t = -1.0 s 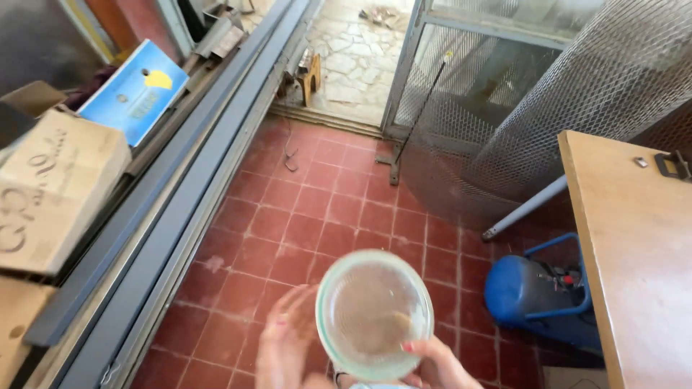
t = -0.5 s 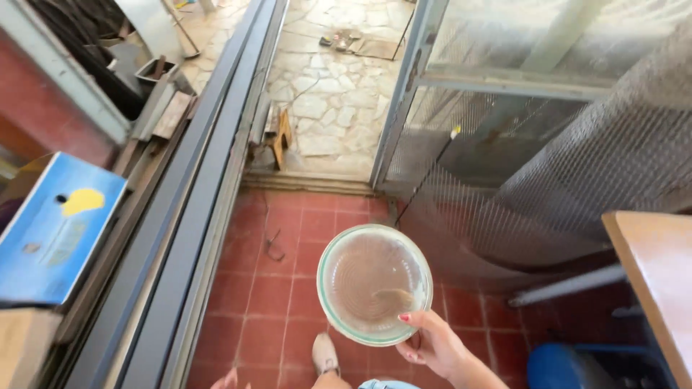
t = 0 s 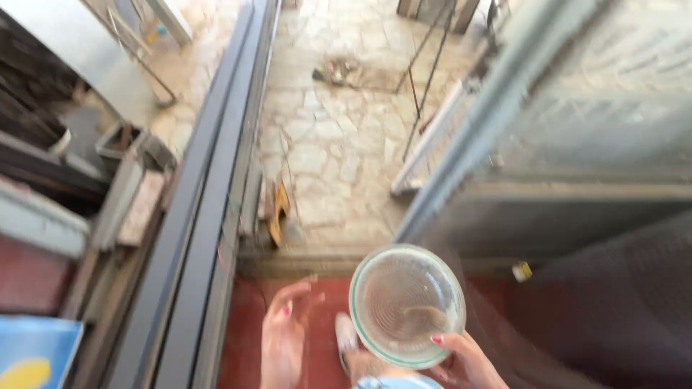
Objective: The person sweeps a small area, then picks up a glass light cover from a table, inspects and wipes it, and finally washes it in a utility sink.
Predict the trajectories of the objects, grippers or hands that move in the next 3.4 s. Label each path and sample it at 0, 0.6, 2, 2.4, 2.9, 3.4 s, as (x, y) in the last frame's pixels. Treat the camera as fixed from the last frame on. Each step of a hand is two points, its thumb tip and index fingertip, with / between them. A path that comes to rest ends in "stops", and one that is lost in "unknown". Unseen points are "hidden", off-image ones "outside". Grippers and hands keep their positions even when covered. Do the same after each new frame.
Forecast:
round glass light cover: (408, 306) (347, 69) outside outside outside outside
right hand: (431, 339)/(407, 315) (361, 82)/(356, 91) outside outside outside outside

